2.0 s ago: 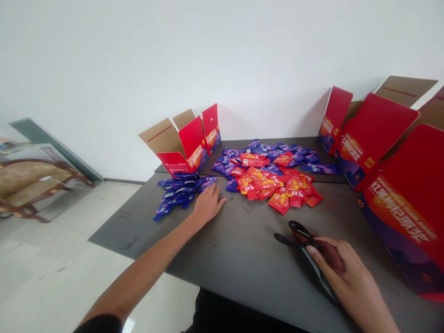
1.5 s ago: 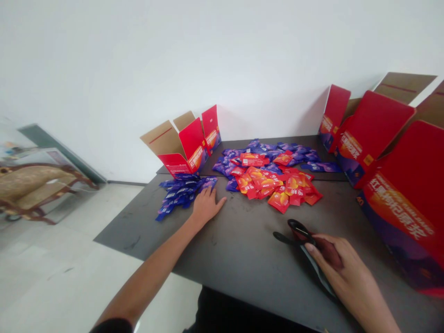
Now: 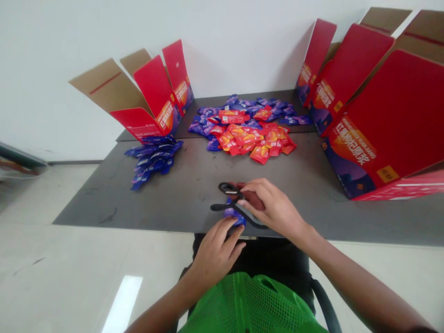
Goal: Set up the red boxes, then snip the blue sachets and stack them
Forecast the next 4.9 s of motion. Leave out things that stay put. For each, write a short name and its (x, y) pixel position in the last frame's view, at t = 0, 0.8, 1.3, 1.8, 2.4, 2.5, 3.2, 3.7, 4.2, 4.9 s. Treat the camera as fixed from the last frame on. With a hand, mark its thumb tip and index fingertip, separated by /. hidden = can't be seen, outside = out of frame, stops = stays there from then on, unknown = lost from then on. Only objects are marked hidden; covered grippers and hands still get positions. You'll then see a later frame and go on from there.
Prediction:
brown and grey pad with black loops: (246, 203) (236, 179) (238, 178) (235, 177) (231, 188) (224, 216) (229, 205) (274, 177) (303, 189) (302, 191)
blue sachet: (234, 215) (238, 207) (238, 207) (238, 208) (238, 211) (237, 198) (237, 219) (236, 206) (239, 217) (238, 201)
left hand: (242, 243)/(245, 228) (236, 239)/(244, 227) (236, 240)/(244, 227) (237, 239)/(243, 227) (237, 240)/(243, 228) (237, 240)/(242, 231) (237, 239)/(244, 229) (235, 235)/(241, 220) (225, 234)/(232, 224) (228, 210)/(223, 224)
right hand: (243, 204)/(242, 193) (232, 187)/(231, 178) (233, 183)/(233, 176) (229, 184)/(228, 176) (227, 191)/(226, 183) (222, 210)/(220, 201) (225, 203)/(223, 197) (271, 177)/(274, 168) (300, 188)/(305, 181) (301, 188)/(307, 181)

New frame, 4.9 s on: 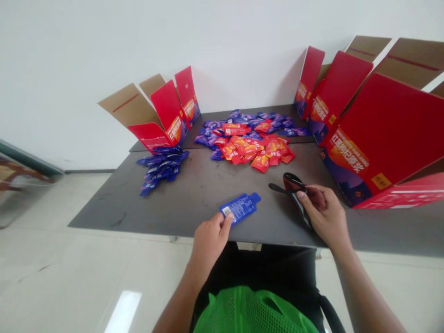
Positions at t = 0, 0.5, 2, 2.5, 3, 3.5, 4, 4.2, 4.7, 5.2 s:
brown and grey pad with black loops: (301, 198) (298, 198) (230, 206) (228, 207) (228, 210) (267, 180) (277, 184) (278, 183) (277, 186) (274, 189)
blue sachet: (240, 208) (239, 209) (234, 219) (233, 220) (234, 222) (237, 211) (206, 216) (145, 172) (136, 159) hidden
left hand: (230, 216)/(225, 229) (234, 240)/(232, 223) (233, 246)/(238, 232) (234, 246)/(239, 232) (234, 244)/(238, 232) (239, 242)/(239, 223) (189, 228)/(197, 219) (134, 182)/(135, 173) (129, 163)/(132, 160) (158, 140)/(160, 143)
right hand: (299, 195)/(305, 189) (296, 194)/(302, 188) (226, 209)/(225, 202) (225, 209)/(223, 202) (226, 208)/(223, 202) (266, 184)/(270, 175) (273, 184)/(279, 176) (274, 185)/(278, 176) (273, 185)/(278, 178) (272, 190)/(275, 181)

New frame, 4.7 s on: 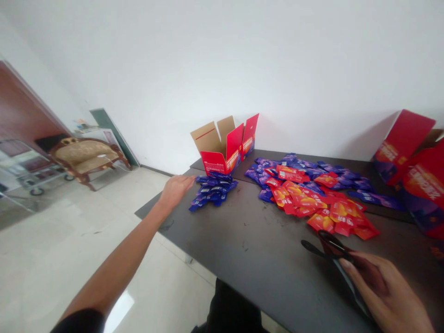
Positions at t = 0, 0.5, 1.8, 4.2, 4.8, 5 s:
brown and grey pad with black loops: (348, 270) (341, 271) (338, 272) (343, 275) (346, 275) (348, 275)
blue sachet: (199, 179) hidden (219, 179) hidden hidden hidden
blue sachet: (266, 195) (266, 195) (266, 195) (263, 194) (261, 197) (259, 205)
left hand: (194, 181)/(196, 179) (219, 167)/(219, 170) (219, 181)/(220, 178) (265, 197)/(262, 191) (262, 201)/(258, 200) (258, 210)/(250, 212)
right hand: (345, 267)/(349, 257) (338, 272)/(342, 258) (336, 270)/(336, 258) (337, 269)/(332, 257) (340, 267)/(333, 256) (340, 266)/(335, 255)

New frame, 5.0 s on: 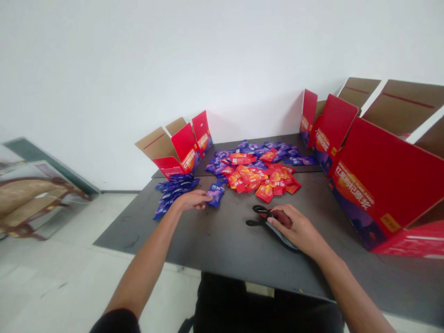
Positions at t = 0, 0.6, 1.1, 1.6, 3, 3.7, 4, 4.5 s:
brown and grey pad with black loops: (277, 223) (280, 220) (289, 232) (287, 228) (235, 242) (240, 216) (234, 249) (235, 234)
blue sachet: (216, 193) (237, 242) (236, 248) (234, 249) (235, 259) (235, 247) (238, 242) (236, 254)
left hand: (216, 198)/(210, 202) (235, 252)/(230, 235) (247, 275)/(246, 257) (251, 284)/(249, 265) (247, 283)/(249, 270) stops
right hand: (271, 219)/(269, 212) (273, 216)/(276, 210) (283, 228)/(286, 219) (282, 228)/(287, 219) (232, 244)/(230, 233) (237, 222)/(237, 214) (231, 248)/(229, 239) (231, 236)/(231, 228)

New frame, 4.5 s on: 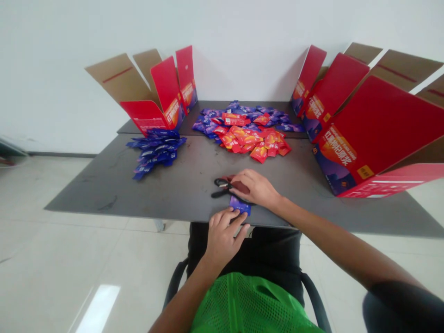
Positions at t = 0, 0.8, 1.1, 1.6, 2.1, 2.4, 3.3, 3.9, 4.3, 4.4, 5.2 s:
brown and grey pad with black loops: (236, 188) (233, 203) (238, 179) (240, 177) (241, 174) (239, 176) (232, 206) (275, 174) (295, 187) (297, 186) (301, 185)
blue sachet: (241, 203) (242, 190) (241, 202) (241, 200) (241, 200) (241, 198) (241, 189) (241, 197) (240, 205) (241, 208) (248, 198)
left hand: (246, 224)/(247, 215) (246, 225)/(246, 218) (246, 224)/(247, 215) (245, 224)/(247, 216) (246, 224)/(247, 216) (246, 225)/(246, 215) (246, 225)/(245, 220) (245, 225)/(246, 213) (239, 224)/(249, 212) (240, 224)/(250, 214) (236, 203)/(229, 192)
right hand: (232, 190)/(232, 183) (231, 200)/(227, 192) (233, 182)/(232, 172) (236, 181)/(235, 171) (236, 176)/(235, 168) (235, 181)/(235, 174) (230, 203)/(226, 196) (273, 176)/(274, 167) (293, 187)/(296, 180) (294, 186)/(296, 179) (300, 183)/(304, 178)

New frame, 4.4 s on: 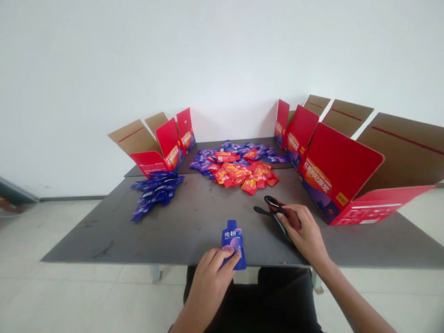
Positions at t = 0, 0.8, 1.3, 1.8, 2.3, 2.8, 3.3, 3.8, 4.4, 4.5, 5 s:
brown and grey pad with black loops: (284, 217) (289, 216) (252, 222) (232, 219) (226, 230) (219, 243) (222, 244) (224, 237) (237, 213) (241, 209) (237, 212)
blue sachet: (233, 245) (240, 233) (236, 236) (232, 239) (228, 239) (239, 227) (241, 228) (241, 228) (235, 236) stops
left hand: (232, 264)/(242, 251) (229, 240)/(222, 228) (232, 267)/(234, 252) (230, 267)/(235, 257) (231, 267)/(235, 258) (230, 266)/(233, 262) (230, 266)/(234, 261) (230, 265)/(234, 260) (231, 265)/(235, 256) stops
right hand: (281, 217)/(283, 210) (286, 213)/(291, 207) (250, 223)/(250, 212) (231, 220)/(232, 211) (224, 227)/(225, 219) (218, 239)/(217, 231) (222, 237)/(221, 231) (224, 233)/(223, 227) (235, 217)/(236, 210) (238, 210)/(239, 203) (237, 213)/(237, 206)

